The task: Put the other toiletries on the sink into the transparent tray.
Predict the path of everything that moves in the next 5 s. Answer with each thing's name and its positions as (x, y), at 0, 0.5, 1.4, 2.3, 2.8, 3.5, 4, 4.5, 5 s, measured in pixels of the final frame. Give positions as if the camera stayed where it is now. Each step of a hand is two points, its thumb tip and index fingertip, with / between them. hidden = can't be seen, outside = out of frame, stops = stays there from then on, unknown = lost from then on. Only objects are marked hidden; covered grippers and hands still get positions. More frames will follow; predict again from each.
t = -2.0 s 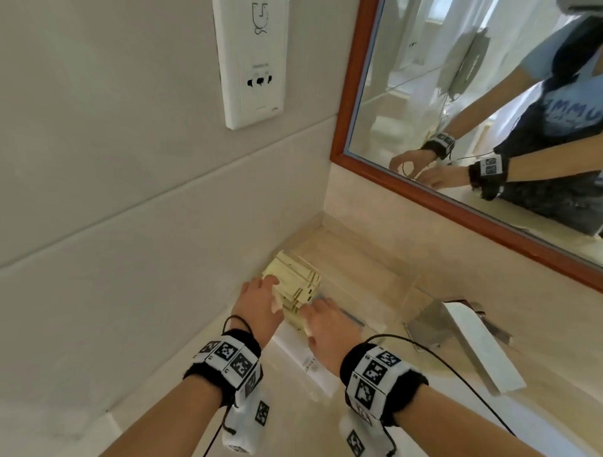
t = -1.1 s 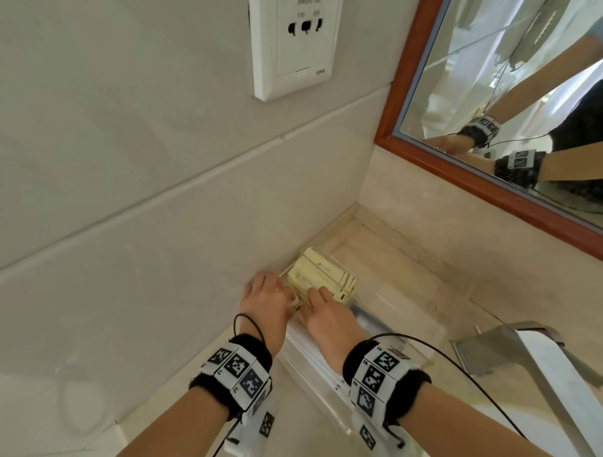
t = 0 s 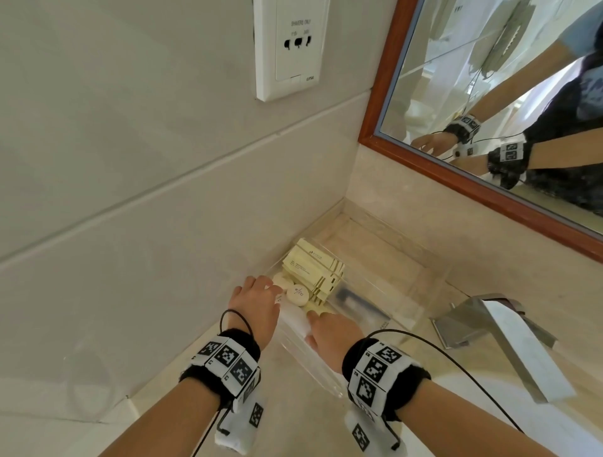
long pale yellow packet: hidden hidden hidden outside outside outside outside (443, 456) (361, 361)
white printed sachet: hidden hidden hidden outside outside outside outside (462, 426) (385, 339)
left hand: (279, 294)/(285, 278) (322, 295)/(334, 282) outside outside outside outside outside outside (338, 372)/(355, 364)
right hand: (305, 328)/(310, 313) (371, 327)/(360, 305) outside outside outside outside outside (475, 450)/(467, 416) (394, 348)/(390, 327)

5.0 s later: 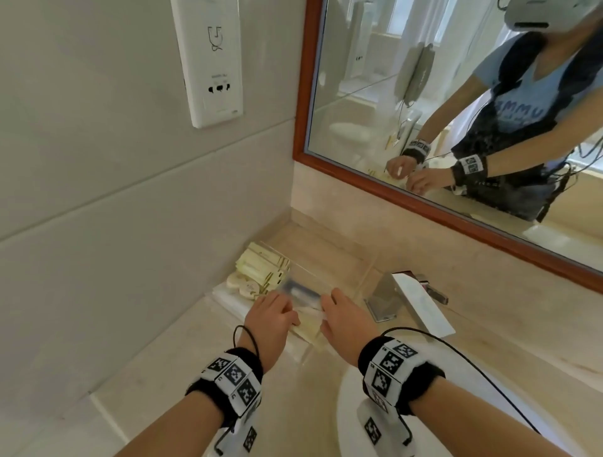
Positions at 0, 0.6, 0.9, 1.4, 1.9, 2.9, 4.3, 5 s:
long pale yellow packet: (301, 332) (298, 321) (294, 316) (277, 306) (281, 310) (283, 312) (286, 308) (305, 324)
white printed sachet: (316, 309) (291, 282) (284, 281) (291, 286) (295, 283) (298, 283) (299, 280) (320, 300)
left hand: (282, 343)/(293, 333) (283, 347)/(288, 339) (283, 347)/(288, 340) (256, 307)/(258, 288) (247, 315)/(261, 295) (250, 311)/(264, 306) (278, 312)/(275, 319) (317, 302)/(315, 306)
right hand: (322, 314)/(320, 300) (303, 292)/(301, 287) (299, 289)/(292, 288) (309, 308)/(300, 306) (300, 308)/(299, 304) (310, 312)/(304, 302) (309, 311)/(306, 296) (352, 313)/(347, 307)

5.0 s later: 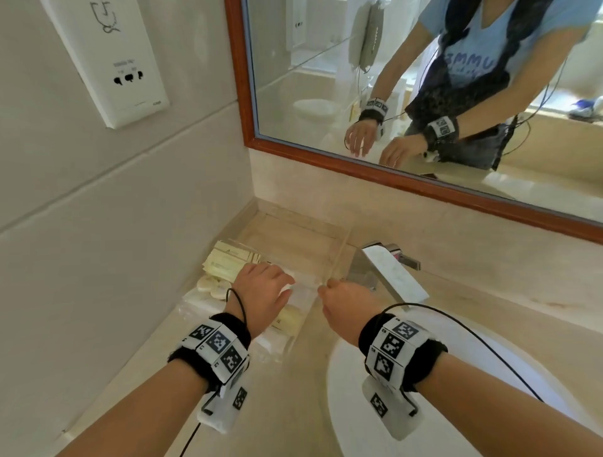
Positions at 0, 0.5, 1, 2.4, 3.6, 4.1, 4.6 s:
small dark bottle with white label: hidden outside hidden outside (262, 336) (251, 303) (253, 302)
small dark bottle with white label: hidden outside outside outside (298, 315) (277, 300) (274, 302)
left hand: (291, 294)/(291, 298) (449, 338)/(441, 317) outside outside (271, 316)/(259, 306) (253, 285)/(238, 286) (272, 307)/(252, 285)
right hand: (328, 298)/(323, 292) (475, 346)/(466, 331) outside outside (316, 328)/(286, 300) (282, 307)/(266, 283) (275, 305)/(273, 293)

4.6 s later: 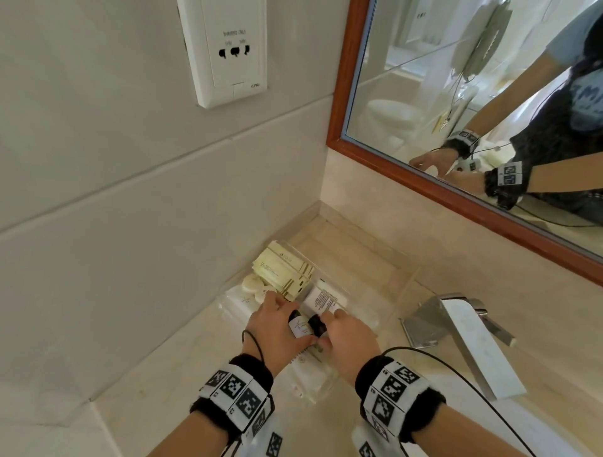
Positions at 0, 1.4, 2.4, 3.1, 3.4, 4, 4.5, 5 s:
small dark bottle with white label: (301, 327) (290, 320) stops
transparent plastic tray: (298, 320) (298, 320) (298, 320) (298, 320) (298, 320) (298, 320) (298, 323) (312, 305)
left hand: (317, 335)/(299, 301) (267, 291)/(266, 291) (266, 293)/(269, 294) (255, 316)/(253, 315) (255, 324)/(248, 326) (251, 311)/(236, 324) (261, 360)/(257, 306) (256, 353)/(294, 268)
right hand: (320, 333)/(320, 317) (308, 314)/(289, 303) (300, 305)/(281, 284) (289, 331)/(277, 303) (294, 337)/(276, 309) (349, 366)/(332, 333) (278, 390)/(297, 327) (299, 392)/(316, 319)

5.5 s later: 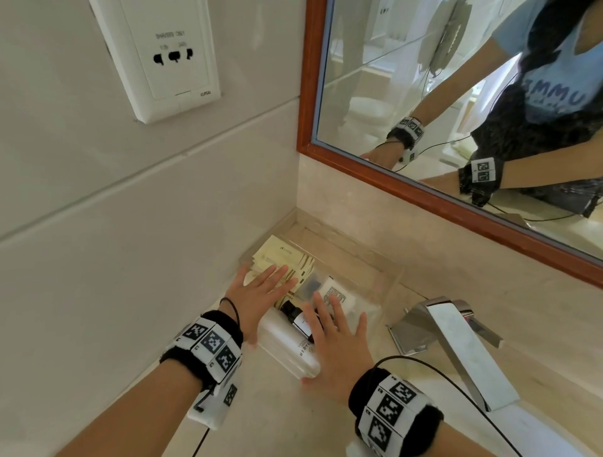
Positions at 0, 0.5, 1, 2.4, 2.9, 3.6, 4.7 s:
transparent plastic tray: (307, 307) (310, 300) (311, 297) (316, 284) (321, 277) stops
left hand: (259, 341)/(297, 273) (265, 329)/(298, 270) (268, 325)/(298, 270) (280, 305)/(300, 266) (285, 297)/(300, 263) (266, 341)/(281, 293) (264, 344)/(277, 296)
right hand: (299, 374)/(308, 298) (310, 361)/(315, 294) (312, 317)/(309, 282) (311, 346)/(317, 289) (312, 374)/(319, 325) (324, 323)/(314, 286) (303, 346)/(314, 291)

